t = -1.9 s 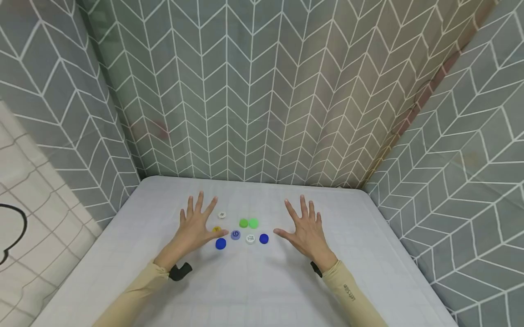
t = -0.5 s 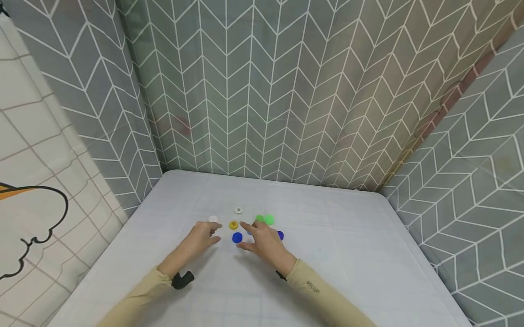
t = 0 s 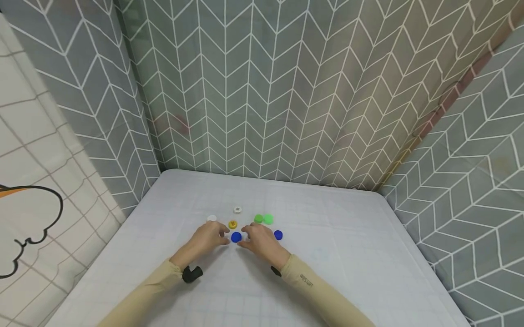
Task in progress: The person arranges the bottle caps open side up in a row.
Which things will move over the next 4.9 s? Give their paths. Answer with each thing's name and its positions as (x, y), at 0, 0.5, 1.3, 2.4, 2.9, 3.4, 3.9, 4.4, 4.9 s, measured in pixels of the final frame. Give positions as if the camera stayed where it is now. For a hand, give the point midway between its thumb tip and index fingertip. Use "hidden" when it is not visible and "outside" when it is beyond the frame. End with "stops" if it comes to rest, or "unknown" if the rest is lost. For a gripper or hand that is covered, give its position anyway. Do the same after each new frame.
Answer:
left hand: (226, 241) (230, 243) (232, 242) (237, 241) (239, 240) (237, 238) (234, 237) (233, 240) (232, 242)

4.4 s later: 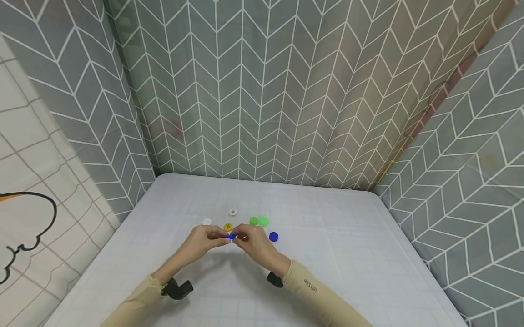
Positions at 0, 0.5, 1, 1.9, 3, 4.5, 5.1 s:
large dark blue bottle cap: (231, 236) (228, 240) (228, 243) (222, 260) (229, 273) stops
left hand: (227, 242) (226, 244) (225, 246) (217, 266) (225, 279) (209, 238) (196, 225)
right hand: (229, 240) (227, 244) (225, 245) (221, 263) (229, 277) (209, 231) (206, 223)

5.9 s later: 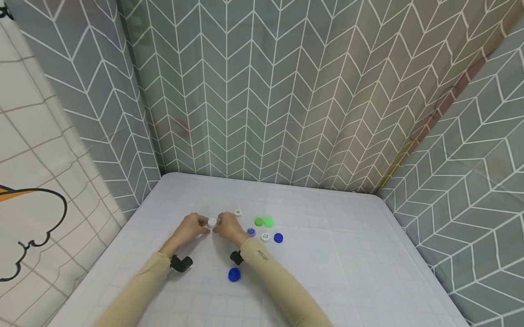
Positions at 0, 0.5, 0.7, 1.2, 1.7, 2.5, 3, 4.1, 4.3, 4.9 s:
plain white bottle cap: (212, 222) (212, 223) (212, 223) (213, 222) (215, 218) (214, 215) (213, 215) (227, 217) (232, 218) (249, 239)
left hand: (205, 229) (206, 228) (206, 229) (207, 227) (209, 222) (208, 218) (207, 219) (222, 216) (228, 221) (246, 242)
right hand: (213, 227) (211, 229) (211, 229) (212, 227) (214, 220) (213, 217) (210, 216) (225, 215) (231, 217) (246, 243)

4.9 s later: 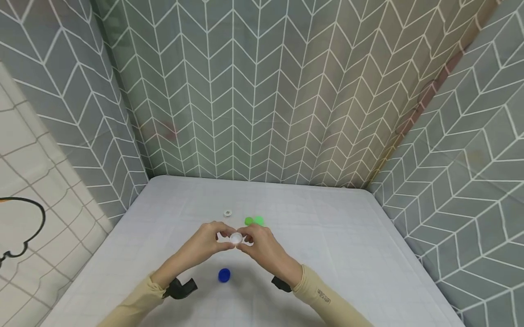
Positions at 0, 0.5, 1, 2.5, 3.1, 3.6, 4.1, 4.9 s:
plain white bottle cap: (236, 239) (242, 245) (242, 261) (242, 275) stops
left hand: (233, 243) (239, 252) (240, 268) (241, 281) (234, 240) (222, 225) (215, 226) (218, 232)
right hand: (232, 243) (240, 252) (243, 267) (243, 280) (240, 236) (233, 221) (225, 225) (223, 231)

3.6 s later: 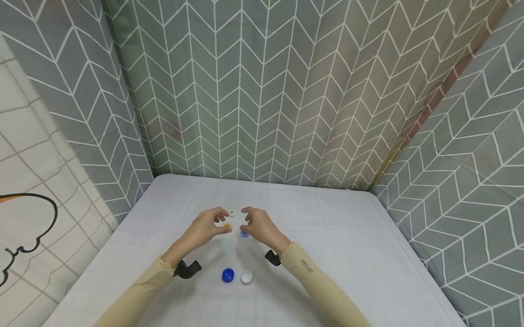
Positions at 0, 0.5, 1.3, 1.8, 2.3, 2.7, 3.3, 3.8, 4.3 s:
yellow bottle cap: (228, 227) (228, 227) (227, 227) (226, 228) (229, 226) (241, 223) (265, 227) (275, 238) (273, 239)
left hand: (227, 224) (220, 226) (222, 232) (222, 232) (224, 230) (238, 228) (262, 233) (270, 244) (267, 243)
right hand: (238, 221) (230, 224) (228, 231) (225, 231) (228, 230) (239, 228) (262, 233) (271, 243) (270, 241)

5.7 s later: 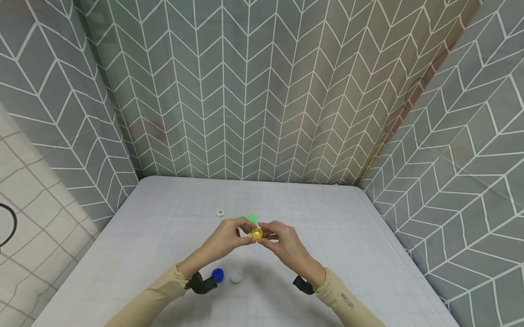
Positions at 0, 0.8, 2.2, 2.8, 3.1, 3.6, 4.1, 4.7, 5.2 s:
yellow bottle cap: (257, 234) (254, 260) (252, 277) stops
left hand: (255, 238) (251, 265) (246, 284) (246, 268) (239, 251) (229, 235) (224, 232) (229, 237) (229, 237)
right hand: (256, 237) (254, 265) (250, 282) (246, 266) (243, 251) (236, 233) (233, 231) (235, 235) (232, 236)

